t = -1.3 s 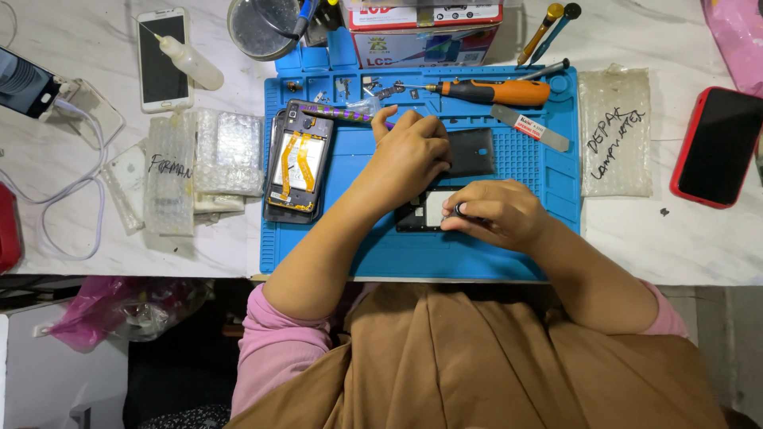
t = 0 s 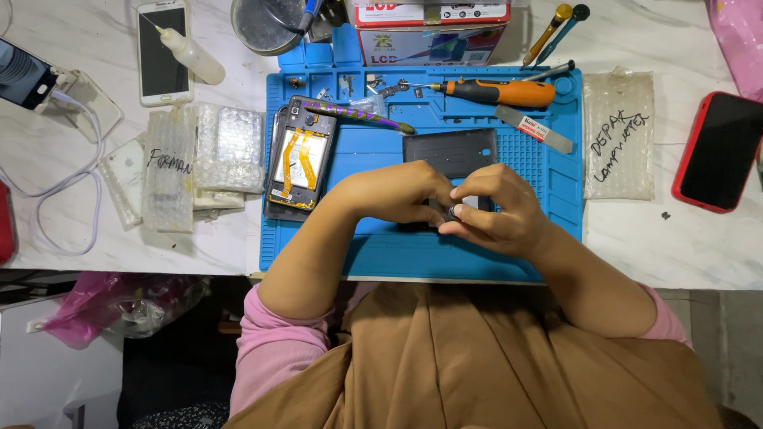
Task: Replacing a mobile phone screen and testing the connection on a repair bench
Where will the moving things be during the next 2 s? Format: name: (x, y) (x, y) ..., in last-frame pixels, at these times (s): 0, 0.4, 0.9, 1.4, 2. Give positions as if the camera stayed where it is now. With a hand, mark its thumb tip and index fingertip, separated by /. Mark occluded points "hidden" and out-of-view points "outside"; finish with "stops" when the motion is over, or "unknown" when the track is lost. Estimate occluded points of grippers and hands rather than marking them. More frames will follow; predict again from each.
left hand: (444, 231)/(449, 224) (453, 241)/(451, 212) (443, 233)/(449, 226) (449, 239)/(455, 211) (427, 230)/(436, 209)

